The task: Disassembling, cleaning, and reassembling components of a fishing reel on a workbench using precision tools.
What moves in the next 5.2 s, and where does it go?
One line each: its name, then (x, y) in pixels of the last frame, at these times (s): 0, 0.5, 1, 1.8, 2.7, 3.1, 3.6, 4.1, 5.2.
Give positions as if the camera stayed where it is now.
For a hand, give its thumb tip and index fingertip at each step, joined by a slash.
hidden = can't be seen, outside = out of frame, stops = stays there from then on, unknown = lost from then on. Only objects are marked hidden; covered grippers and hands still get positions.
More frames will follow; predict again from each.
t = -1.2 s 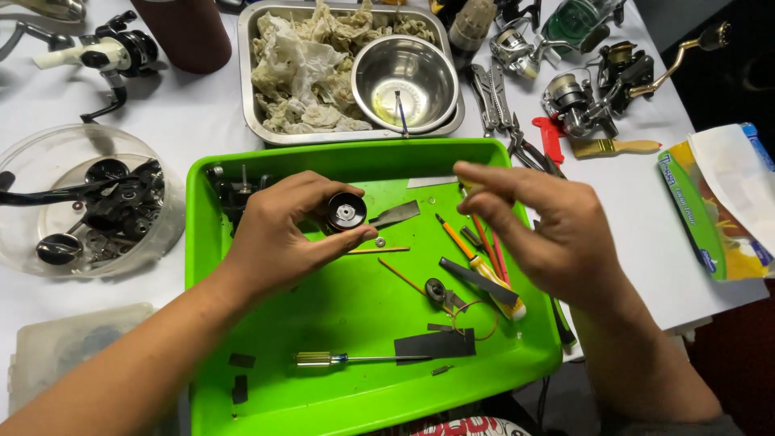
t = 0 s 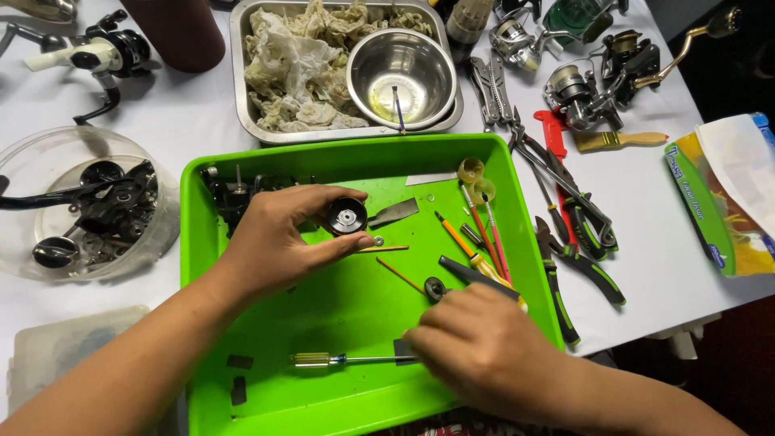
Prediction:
black and gold reel spool: (346, 217) (350, 224) (349, 231) (348, 245) (361, 241) (362, 243) (362, 245) (359, 243) (364, 259)
screwdriver with clear yellow handle: (351, 360) (344, 358) (494, 178) (454, 223) (464, 227) (457, 264) (453, 275) (461, 244) (458, 210)
left hand: (368, 243)/(364, 201) (371, 255)/(366, 212) (375, 259)/(353, 231) (368, 273)/(357, 235) (375, 276)/(367, 234) (373, 280)/(374, 235) (371, 278)/(378, 227) (368, 274)/(378, 224) (374, 285)/(384, 242)
right hand: (410, 343)/(412, 338) (386, 363)/(390, 362) (439, 220)/(448, 202) (393, 242)/(421, 231) (402, 240)/(429, 229) (396, 257)/(421, 256) (393, 266)/(409, 262) (399, 250)/(418, 245) (397, 244)/(424, 228)

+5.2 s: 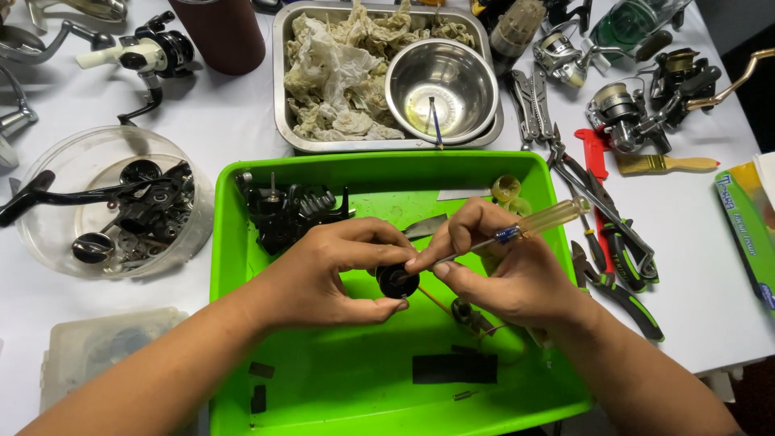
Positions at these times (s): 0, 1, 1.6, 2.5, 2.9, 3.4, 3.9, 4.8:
black and gold reel spool: (396, 279) (384, 262) (389, 257) (385, 238) (383, 226) (370, 170) (390, 185) (389, 186)
screwdriver with clear yellow handle: (501, 237) (504, 280) (545, 259) (409, 309) (418, 310) stops
left hand: (405, 307)/(419, 263) (409, 293)/(383, 253) (409, 291)/(396, 243) (398, 266)/(403, 212) (375, 237)/(365, 216) (342, 211)/(353, 163) (357, 232)/(374, 185) (357, 230)/(376, 178)
right hand: (433, 268)/(464, 254) (432, 279)/(446, 275) (463, 263)/(488, 250) (428, 352)/(418, 316) (384, 281)/(399, 204) (369, 201)/(372, 150) (403, 204)/(391, 151) (399, 204)/(388, 152)

